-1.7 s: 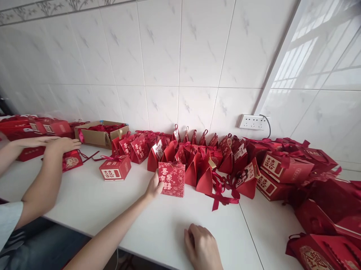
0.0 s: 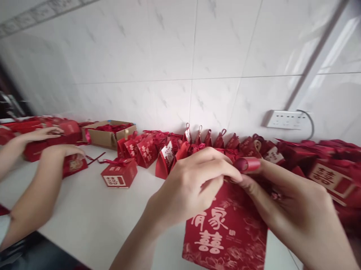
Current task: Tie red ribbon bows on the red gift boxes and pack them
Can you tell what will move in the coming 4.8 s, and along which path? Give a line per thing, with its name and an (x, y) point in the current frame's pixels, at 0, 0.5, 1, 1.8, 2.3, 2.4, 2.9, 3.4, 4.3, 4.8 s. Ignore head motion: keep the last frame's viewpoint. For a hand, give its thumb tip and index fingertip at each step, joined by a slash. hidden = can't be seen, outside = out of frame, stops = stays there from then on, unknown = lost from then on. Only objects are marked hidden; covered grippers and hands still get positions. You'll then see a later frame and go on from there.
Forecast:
red floral gift box with strap loop: (227, 224) (234, 233) (238, 235) (242, 238) (242, 237) (242, 237) (242, 236) (242, 236) (243, 239) (244, 239)
left hand: (220, 169)/(242, 181) (220, 170)/(240, 162) (214, 180)/(244, 160) (215, 184)/(246, 161) (216, 182)/(247, 162) (216, 183)/(248, 161) (216, 182)/(247, 160) (215, 185)/(247, 161) (218, 186)/(254, 162) (218, 188)/(253, 159)
right hand: (241, 175)/(238, 179) (241, 186)/(231, 175) (245, 188)/(236, 185) (249, 191)/(236, 182) (251, 188)/(239, 182) (250, 185)/(241, 184) (248, 188)/(238, 183) (249, 187)/(239, 184) (253, 198)/(241, 184) (256, 198)/(248, 190)

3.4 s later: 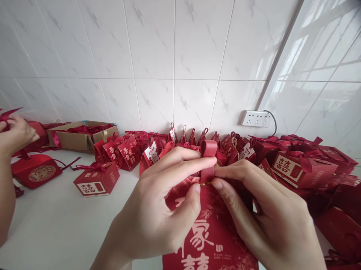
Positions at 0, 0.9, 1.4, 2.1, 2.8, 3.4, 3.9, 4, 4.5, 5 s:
left hand: (190, 184)/(215, 159) (191, 185)/(219, 161) (192, 187)/(219, 157) (196, 180)/(219, 158) (197, 179)/(220, 159) (197, 179)/(220, 158) (196, 181)/(221, 158) (196, 180)/(223, 159) (193, 181)/(219, 159) (192, 182)/(219, 158)
right hand: (218, 183)/(210, 181) (220, 193)/(210, 181) (222, 192)/(216, 186) (219, 192)/(214, 186) (218, 189)/(212, 184) (217, 190)/(212, 184) (220, 191)/(213, 185) (220, 190)/(213, 183) (218, 191)/(211, 187) (221, 191)/(213, 187)

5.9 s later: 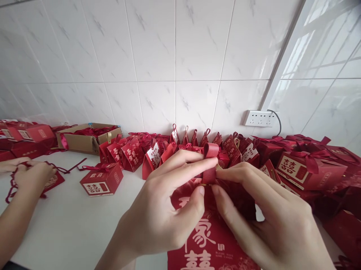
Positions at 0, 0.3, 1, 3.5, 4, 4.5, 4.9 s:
red floral gift box with strap loop: (210, 229) (210, 226) (208, 226) hidden hidden (141, 219) (147, 222)
left hand: (196, 188)/(221, 159) (195, 183)/(219, 158) (195, 179)/(219, 159) (38, 172)/(44, 180) unknown

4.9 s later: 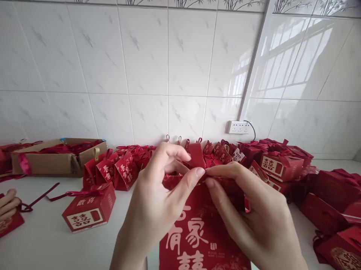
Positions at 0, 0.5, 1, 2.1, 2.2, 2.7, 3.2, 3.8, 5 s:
red floral gift box with strap loop: (203, 228) (197, 228) (198, 233) (196, 232) (197, 232) (198, 233) (197, 231) (198, 228) (203, 231)
left hand: (198, 172)/(194, 164) (191, 177)/(209, 161) (184, 184)/(207, 157) (186, 182)/(206, 157) (187, 183)/(207, 156) (188, 181)/(208, 156) (186, 180)/(211, 155) (187, 178)/(211, 153) (193, 181)/(215, 153)
right hand: (211, 182)/(206, 181) (213, 190)/(207, 192) (213, 193)/(206, 197) (208, 192)/(205, 197) (207, 193)/(205, 199) (210, 193)/(212, 209) (209, 180)/(203, 178) (208, 182)/(198, 175) (213, 184)/(207, 184)

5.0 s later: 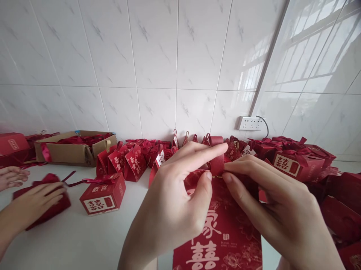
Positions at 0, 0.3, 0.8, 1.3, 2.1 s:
red floral gift box with strap loop: (217, 224) (218, 222) (219, 223) (229, 223) (225, 224)
left hand: (206, 174)/(232, 146) (204, 171)/(230, 141) (206, 172)/(231, 143) (211, 174)/(238, 140) (208, 173)/(231, 141)
right hand: (227, 178)/(221, 178) (227, 175)/(217, 171) (227, 179)/(220, 175) (232, 180)/(226, 175) (229, 185)/(228, 189)

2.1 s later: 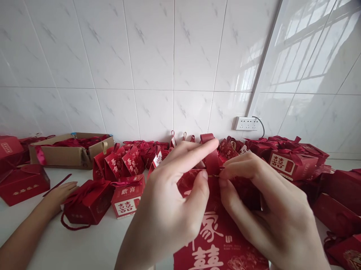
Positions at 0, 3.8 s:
left hand: (203, 173)/(224, 141) outside

